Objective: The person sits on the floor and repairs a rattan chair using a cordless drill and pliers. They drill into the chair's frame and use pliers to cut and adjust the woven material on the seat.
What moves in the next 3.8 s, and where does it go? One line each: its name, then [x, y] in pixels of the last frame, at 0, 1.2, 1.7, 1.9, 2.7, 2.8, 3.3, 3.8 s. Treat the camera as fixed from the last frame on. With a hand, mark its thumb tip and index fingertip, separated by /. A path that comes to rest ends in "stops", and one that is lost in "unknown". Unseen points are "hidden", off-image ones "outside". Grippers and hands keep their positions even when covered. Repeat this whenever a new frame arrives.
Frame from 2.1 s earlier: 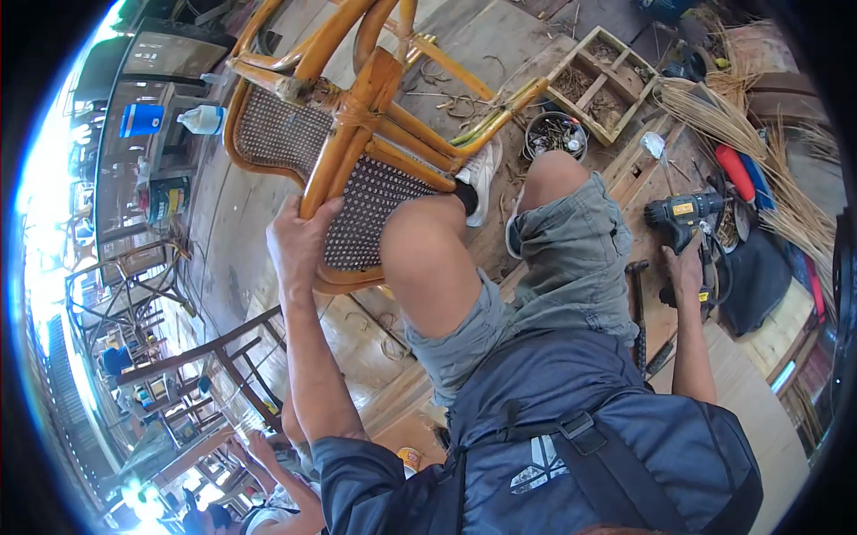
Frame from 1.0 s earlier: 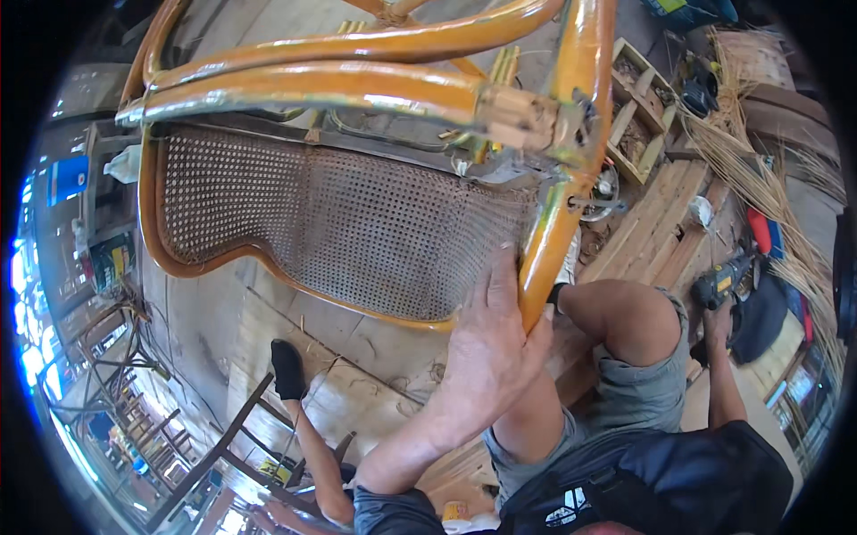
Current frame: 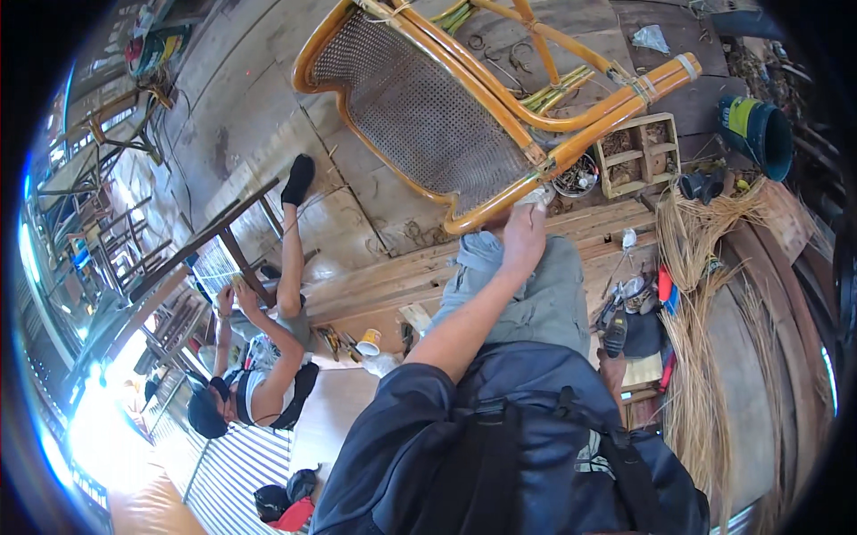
black and yellow cordless drill: [613, 332] [603, 296] [585, 297] [583, 295] [583, 285] stops
left hand: [539, 207]/[535, 204] [587, 228]/[613, 262] [562, 228]/[601, 263] [560, 228]/[602, 265] [557, 216]/[597, 251] [553, 216]/[595, 249] [553, 212]/[593, 244] [553, 212]/[593, 243]
right hand: [598, 350]/[605, 350] [600, 314]/[609, 274] [603, 313]/[606, 282] [599, 314]/[603, 269] [594, 304]/[601, 256] stops

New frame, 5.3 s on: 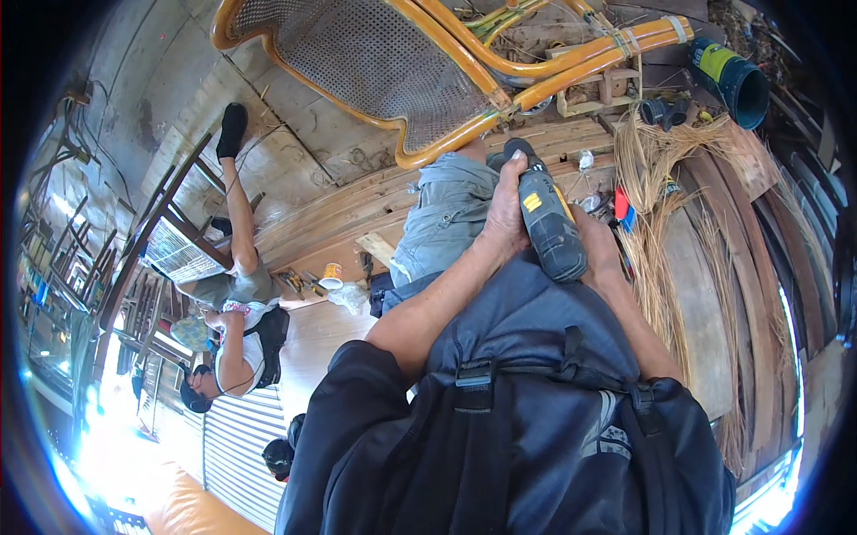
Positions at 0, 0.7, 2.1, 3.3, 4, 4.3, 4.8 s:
orange rattan chair with woven cane: [418, 47] [418, 47] [418, 47] [428, 62] [438, 13] outside [441, 16]
black and yellow cordless drill: [546, 214] [548, 211] [545, 198] [605, 212] [556, 223] [551, 226] [558, 217]
left hand: [516, 152]/[551, 181] [516, 148]/[549, 175] [512, 141]/[543, 164] [482, 130]/[467, 108] [471, 109]/[451, 91] [472, 101]/[445, 82] [477, 114]/[456, 93]
right hand: [556, 233]/[560, 209] [551, 234]/[559, 211] [549, 225]/[558, 200] [591, 241]/[599, 233] [540, 235]/[544, 232] [537, 235]/[540, 232] [546, 233]/[552, 228]

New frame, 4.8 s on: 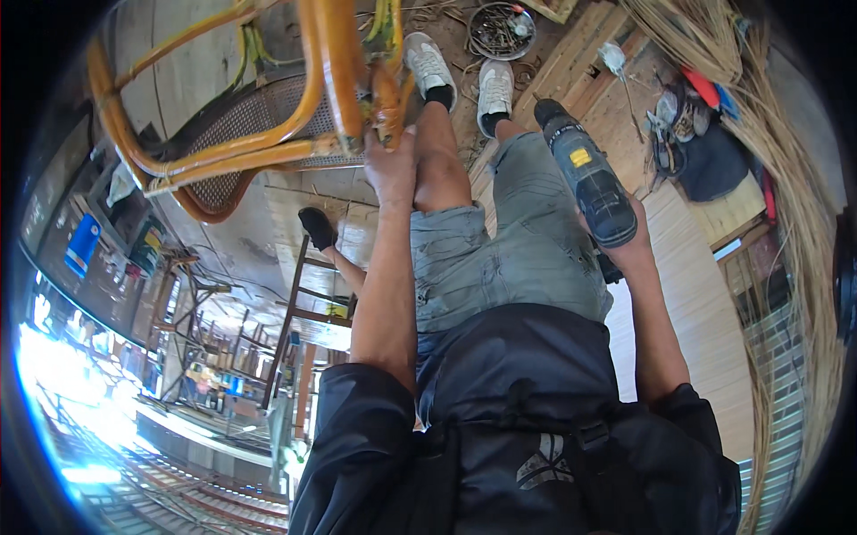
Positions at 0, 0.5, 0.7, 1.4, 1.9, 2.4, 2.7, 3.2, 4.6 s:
orange rattan chair with woven cane: [274, 114] [270, 181] [270, 181] [270, 181] [270, 181] [318, 143] [319, 139] [321, 140] [286, 91]
black and yellow cordless drill: [587, 177] [429, 281] [383, 280] [350, 277] [358, 268] [356, 263] [374, 254] [404, 245] [618, 186]
left hand: [412, 129]/[385, 124] [430, 178]/[444, 170] [406, 196]/[469, 180] [393, 191]/[439, 177] [407, 188]/[457, 177] [449, 143]/[413, 111] [451, 141]/[419, 104] [457, 140]/[414, 114] [405, 177]/[376, 162]
right hand: [579, 211]/[588, 195] [533, 271]/[534, 203] [514, 270]/[507, 190] [494, 261]/[484, 190] [492, 255]/[484, 188] [473, 238]/[485, 192] [485, 215]/[500, 185] [523, 218]/[523, 194] [618, 215]/[640, 187]

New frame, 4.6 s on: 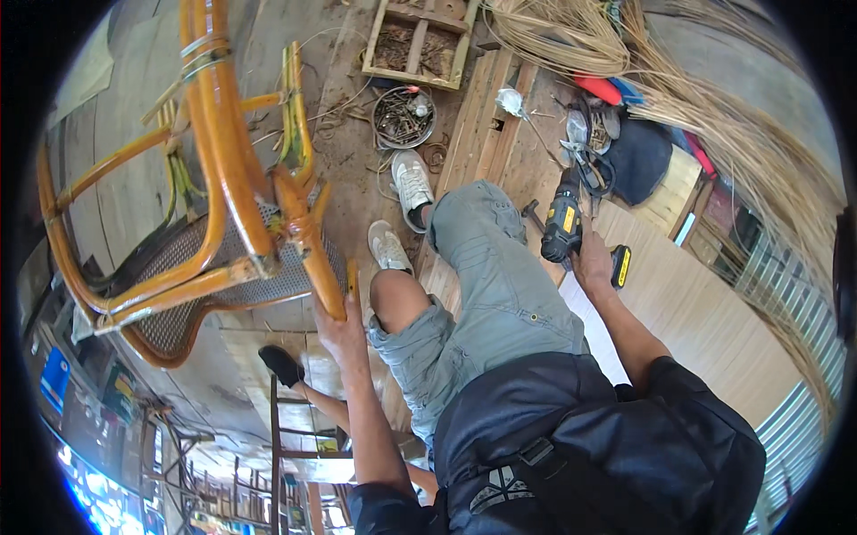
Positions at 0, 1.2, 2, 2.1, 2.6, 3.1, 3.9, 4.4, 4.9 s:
orange rattan chair with woven cane: [208, 227] [218, 254] [185, 296] [183, 295] [220, 254] [190, 264] [207, 285] [207, 285] [191, 276]
left hand: [349, 297]/[316, 288] [282, 319]/[268, 322] [181, 400]/[174, 399] [183, 396]/[179, 398] [316, 295]/[294, 302] [266, 286]/[238, 305] [492, 287]/[485, 279] [468, 303]/[457, 290] [274, 291]/[238, 306]
right hand: [574, 254]/[586, 215] [562, 143]/[563, 131] [551, 118]/[553, 114] [552, 118]/[554, 114] [571, 150]/[571, 139] [426, 132]/[420, 133] [526, 193]/[515, 180] [513, 174]/[508, 169] [522, 184]/[513, 176]

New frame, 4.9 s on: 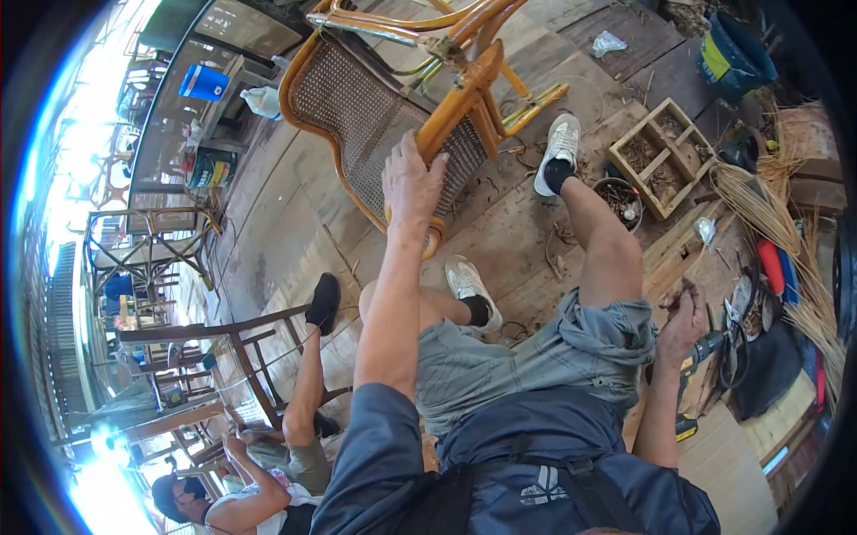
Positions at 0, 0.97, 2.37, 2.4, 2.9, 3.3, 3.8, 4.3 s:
orange rattan chair with woven cane: [402, 107] [457, 137] [489, 181] [489, 181] [503, 180] [506, 179] [503, 183] [503, 175]
left hand: [441, 165]/[412, 136] [421, 104]/[457, 106] [579, 238]/[580, 229] [579, 239]/[581, 228] [588, 235]/[590, 226] [583, 256]/[579, 242] [563, 291]/[543, 248] [542, 302]/[525, 265]
right hand: [685, 290]/[683, 277] [633, 154]/[630, 134] [772, 239]/[764, 225] [771, 238]/[763, 225] [749, 244]/[747, 237] [746, 265]/[747, 262] [730, 319]/[733, 316] [730, 325]/[733, 321]

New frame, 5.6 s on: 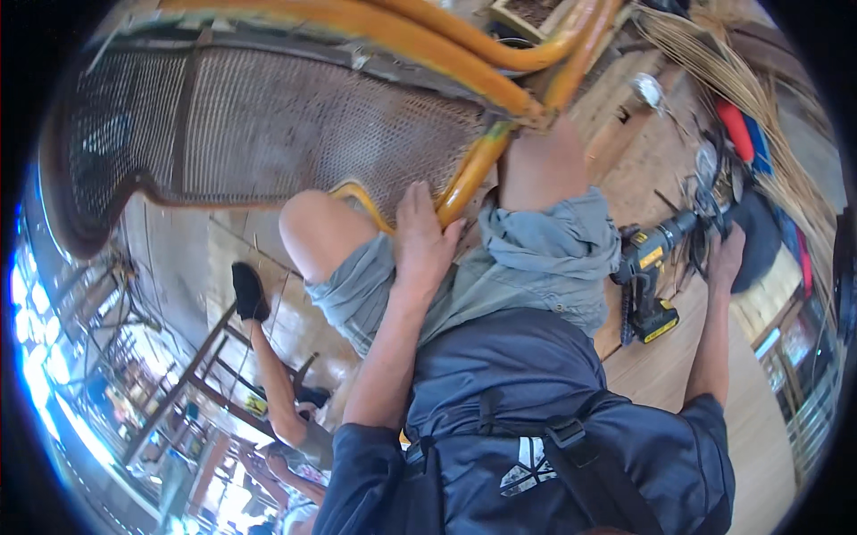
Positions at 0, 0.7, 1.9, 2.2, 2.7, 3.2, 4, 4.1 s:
orange rattan chair with woven cane: [328, 100] [345, 109] [338, 120] [338, 120] [338, 120] [338, 120] [331, 122] [330, 122]
cutting pliers with black looped handle: [710, 221] [722, 183] [551, 225] [546, 228] [537, 229] [533, 213] [566, 211] [569, 215]
left hand: [455, 223]/[420, 186] [480, 221]/[443, 176] [496, 242]/[481, 254] [482, 244]/[469, 257] [463, 231]/[456, 247] [429, 203]/[426, 225] [406, 182]/[415, 187] [403, 182]/[413, 186]
right hand: [717, 231]/[729, 221] [777, 249]/[779, 250] [505, 191]/[489, 204] [493, 184]/[472, 200] [477, 183]/[463, 195] [480, 170]/[474, 189] [483, 143]/[481, 176] [483, 148]/[486, 171]

